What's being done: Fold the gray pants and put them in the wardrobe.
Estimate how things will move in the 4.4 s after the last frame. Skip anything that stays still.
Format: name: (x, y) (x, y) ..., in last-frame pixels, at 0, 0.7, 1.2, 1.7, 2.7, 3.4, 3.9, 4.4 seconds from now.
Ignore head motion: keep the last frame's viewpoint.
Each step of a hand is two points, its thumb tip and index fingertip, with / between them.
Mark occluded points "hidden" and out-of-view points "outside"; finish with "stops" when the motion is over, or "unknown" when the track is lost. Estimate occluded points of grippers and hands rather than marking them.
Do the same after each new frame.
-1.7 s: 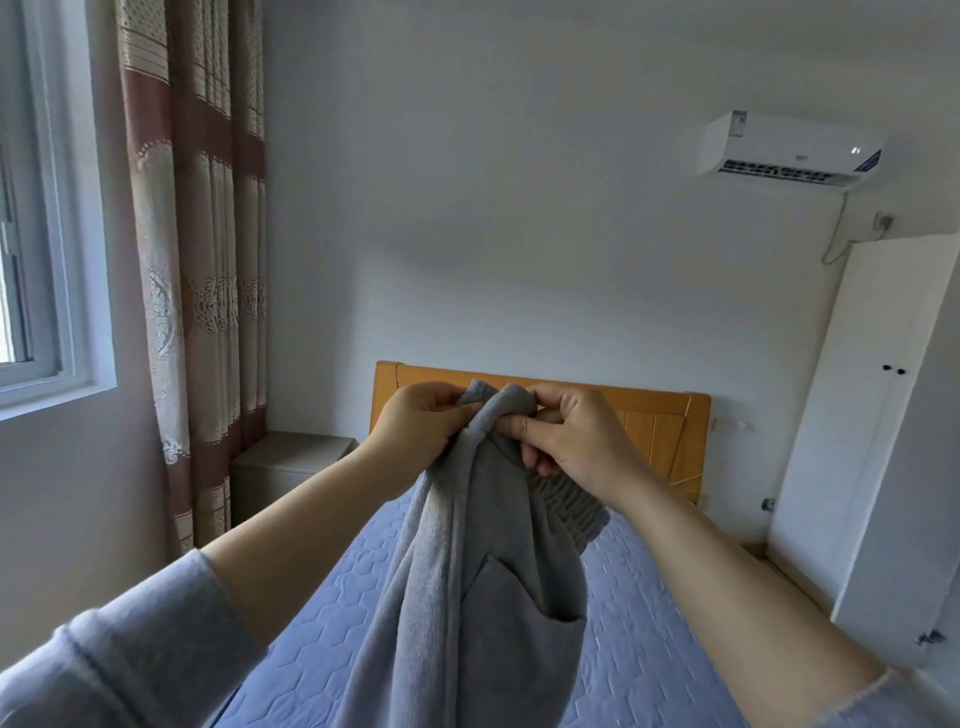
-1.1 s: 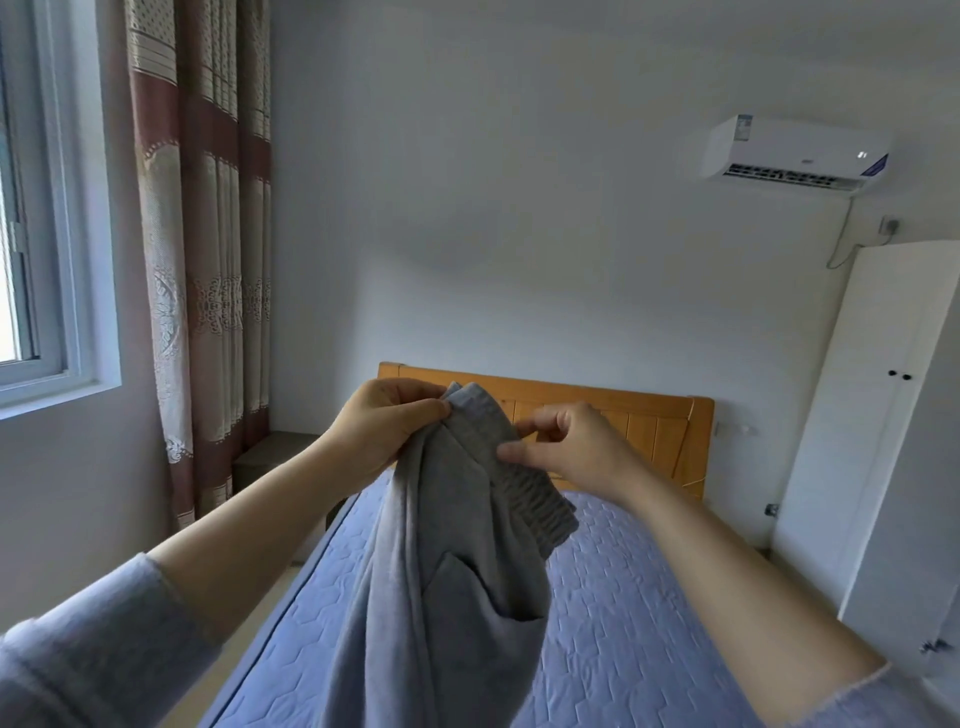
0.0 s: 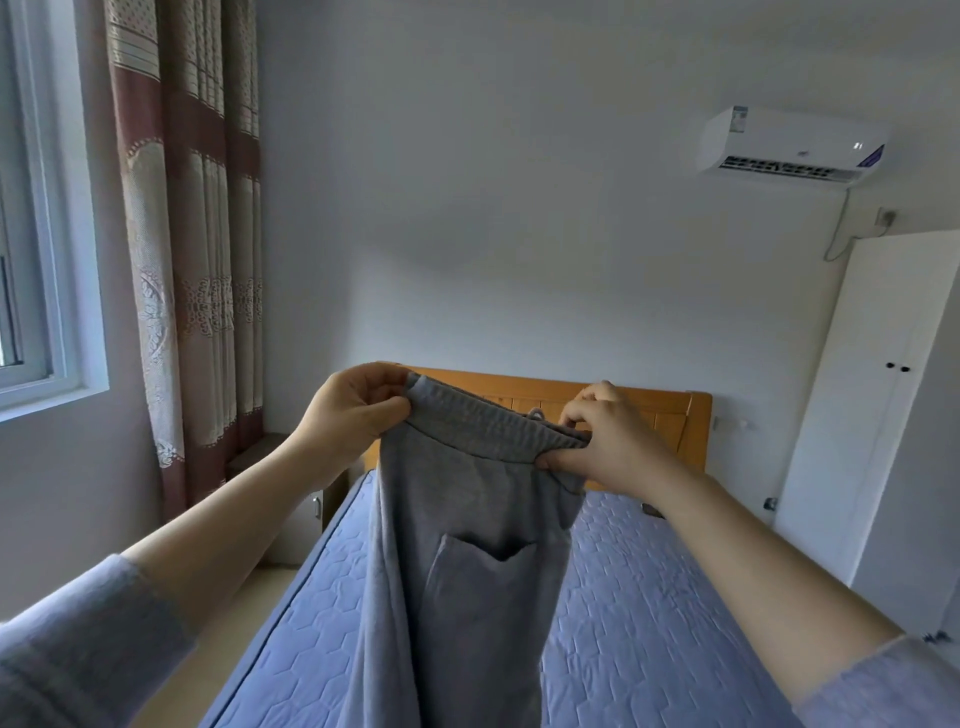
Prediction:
gray shorts: (465, 578) (493, 606) (410, 592) (410, 574) outside outside outside outside
left hand: (405, 407)/(420, 386) (489, 505)/(483, 456) (451, 464)/(434, 448) (413, 436)/(401, 425) (472, 582)/(446, 598) outside outside outside
right hand: (536, 457)/(561, 444) (474, 441)/(489, 400) (530, 514)/(536, 543) (510, 589)/(498, 647) (696, 696)/(705, 714) outside outside outside

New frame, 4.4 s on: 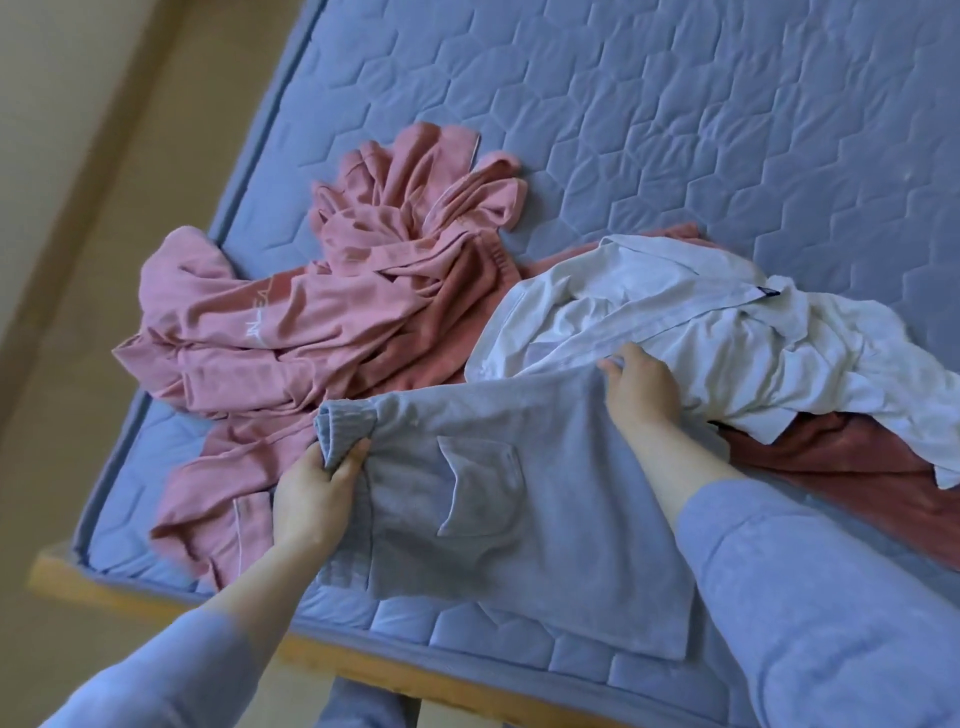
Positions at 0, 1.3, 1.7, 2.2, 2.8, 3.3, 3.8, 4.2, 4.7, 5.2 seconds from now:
gray shorts: (510, 503) (531, 496) (599, 506) (609, 511) (605, 515) (600, 507) (627, 510) (605, 503) (623, 505) (625, 499)
left hand: (358, 437)/(354, 455) (415, 478)/(404, 457) (545, 499)/(523, 483) (572, 523)/(581, 528) (554, 500)/(512, 480) (545, 489)/(508, 483) (664, 546)/(611, 515) (595, 486)/(564, 487) (588, 468)/(571, 474) (607, 458)/(580, 455)
right hand: (610, 356)/(617, 363) (512, 484)/(520, 467) (630, 543)/(621, 528) (670, 551)/(673, 546) (656, 557)/(665, 568) (697, 571)/(699, 561) (644, 606)/(646, 579) (677, 572)/(691, 539) (693, 643)/(685, 645) (694, 611)/(700, 632)

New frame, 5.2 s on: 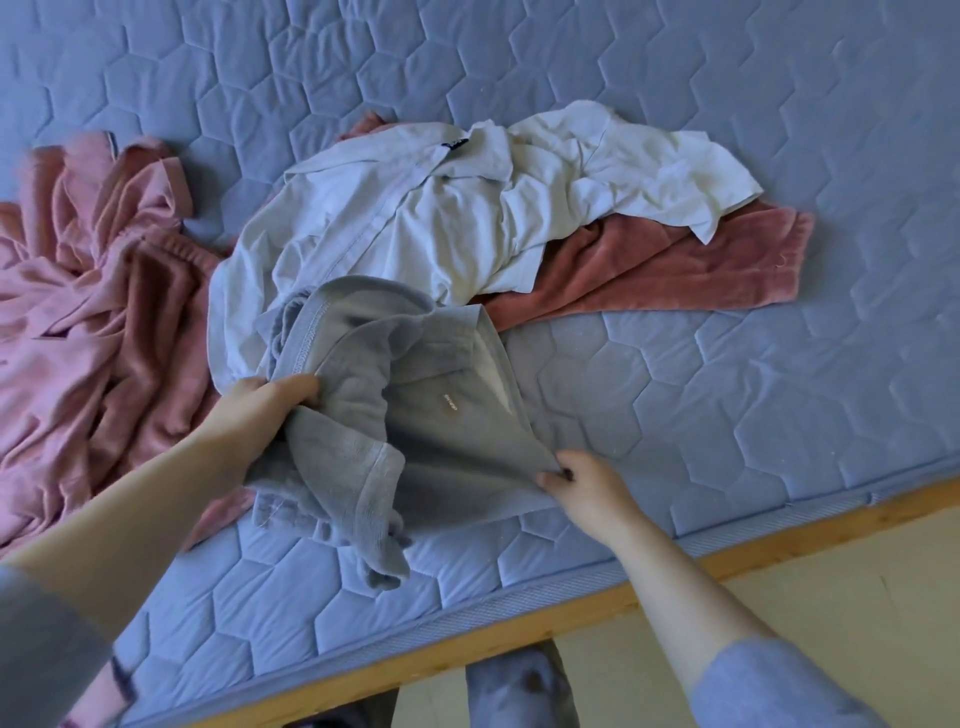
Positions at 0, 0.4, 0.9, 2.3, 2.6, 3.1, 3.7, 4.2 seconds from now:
gray shorts: (398, 420) (423, 417) (472, 429) outside hidden hidden hidden hidden
left hand: (321, 397)/(310, 407) (371, 392)/(364, 407) (466, 402)/(450, 401) outside unknown
right hand: (537, 479)/(549, 495) (521, 471)/(534, 470) (583, 476)/(588, 492) unknown

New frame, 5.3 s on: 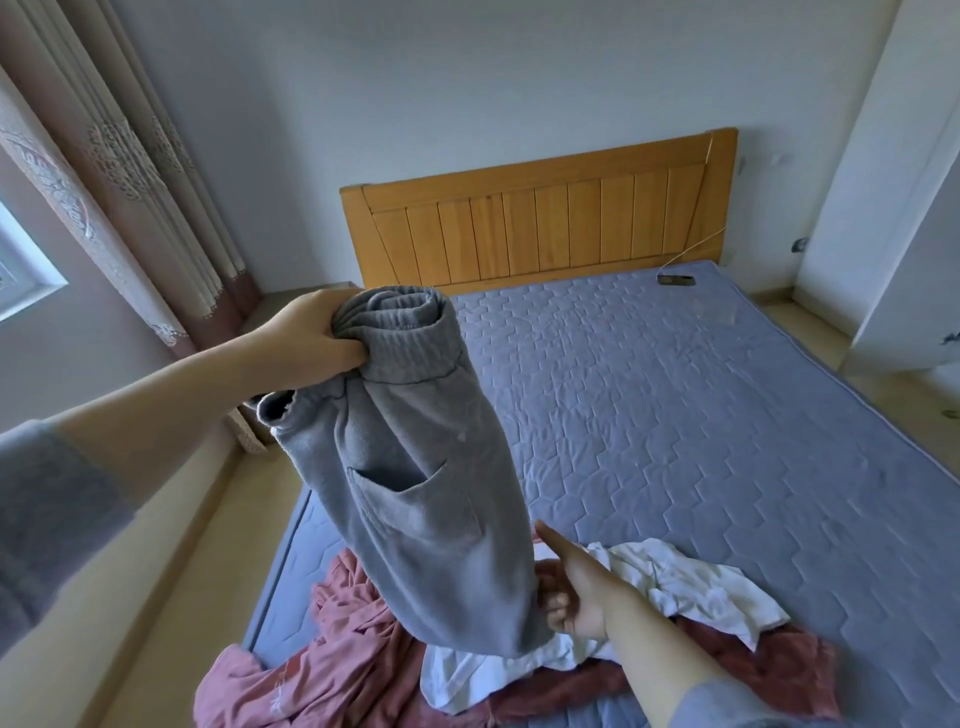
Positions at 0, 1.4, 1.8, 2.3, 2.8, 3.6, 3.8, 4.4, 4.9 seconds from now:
gray shorts: (420, 473) (525, 465) (544, 530) (574, 720) outside outside outside outside outside
left hand: (364, 349)/(387, 328) (390, 381)/(381, 368) (440, 365)/(397, 408) (458, 589)/(407, 601) outside outside outside outside outside
right hand: (531, 523)/(535, 572) (680, 437)/(677, 438) (732, 486)/(727, 491) outside outside (475, 689)/(492, 691) (476, 685)/(497, 684) (515, 711)/(524, 695) outside

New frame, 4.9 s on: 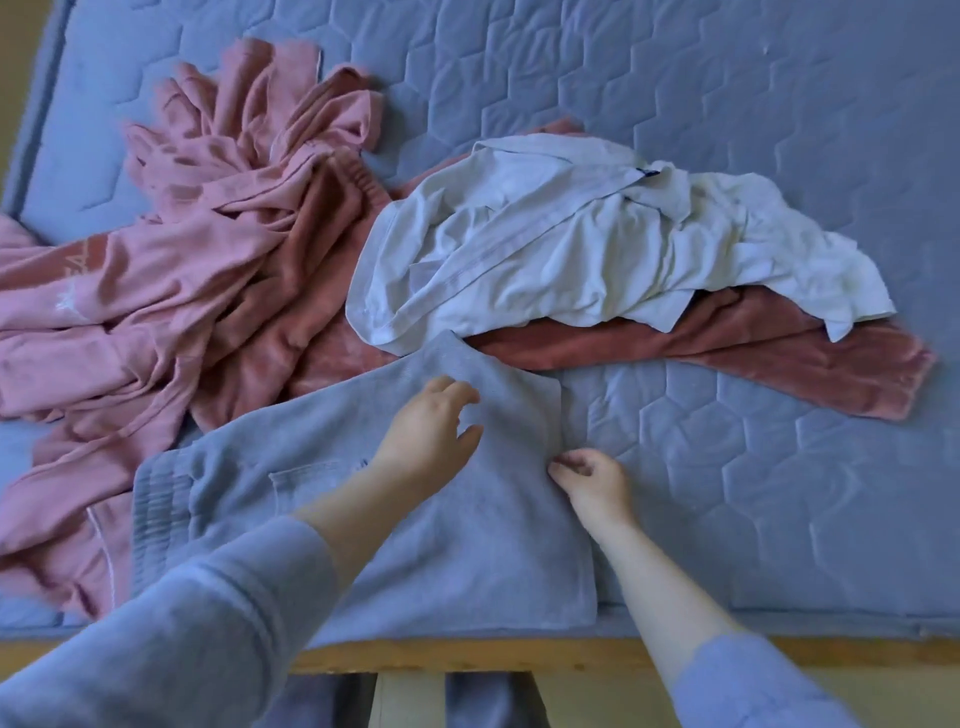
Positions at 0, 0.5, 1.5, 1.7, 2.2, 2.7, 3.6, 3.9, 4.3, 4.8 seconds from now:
gray shorts: (398, 510) (430, 518) (392, 515) (401, 524) (411, 516) (432, 503) (393, 513) (399, 521) (418, 508) (423, 514)
left hand: (476, 422)/(476, 394) (509, 406)/(519, 402) (520, 453)/(531, 406) (527, 439)/(541, 394) (530, 404)/(531, 385) (590, 397)/(579, 354) (441, 484)/(460, 463) (448, 458)/(459, 458) (546, 348)/(537, 351) (548, 420)/(583, 401)
right hand: (552, 468)/(562, 461) (557, 504)/(577, 489) (523, 607)/(523, 612) (575, 569)/(569, 576) (573, 599)/(605, 637) (584, 620)/(614, 643) (505, 658)/(521, 625) (545, 640)/(576, 669) (581, 616)/(615, 664) (569, 574)/(608, 614)

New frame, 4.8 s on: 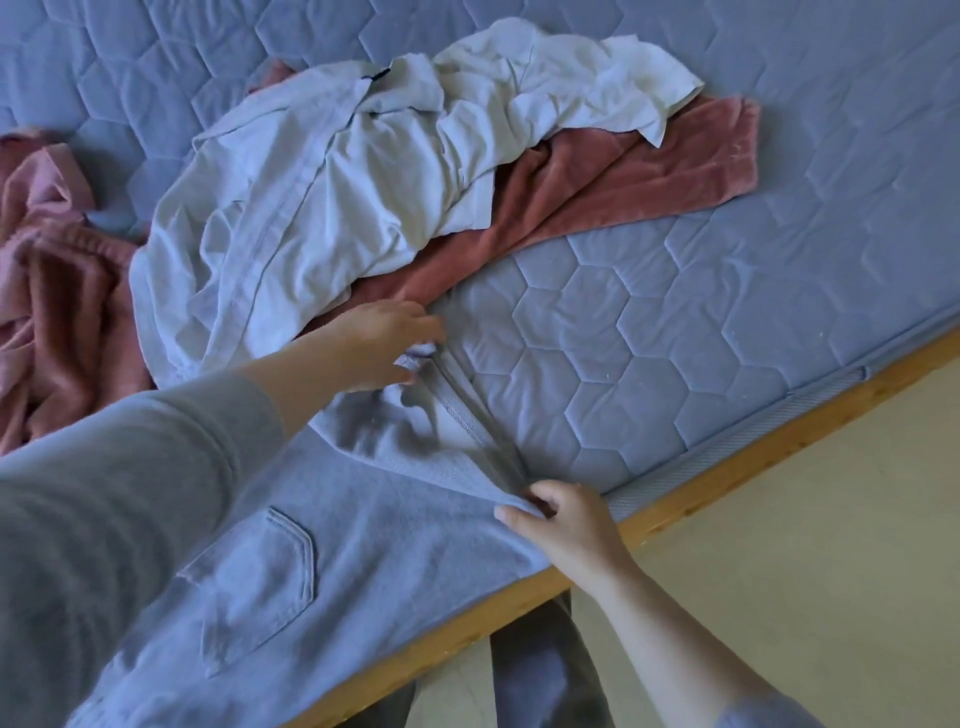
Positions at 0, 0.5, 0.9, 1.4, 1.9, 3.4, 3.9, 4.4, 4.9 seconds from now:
gray shorts: (322, 540) (328, 530) (323, 532) (327, 533) (337, 533) (285, 568) (389, 500) (402, 483) (395, 494)
left hand: (417, 377)/(441, 340) (409, 297)/(403, 303) (405, 361)/(412, 350) (418, 363)/(447, 349) (432, 310)/(427, 298) (111, 681)/(88, 634) (390, 543)/(385, 532) (387, 554)/(355, 577) (365, 629)/(336, 613)
right hand: (502, 511)/(555, 526) (527, 513)/(563, 519) (514, 511)/(557, 523) (529, 509)/(554, 524) (533, 499)/(551, 524) (342, 551)/(346, 520) (501, 466)/(501, 453) (448, 476)/(507, 420) (440, 496)/(462, 470)

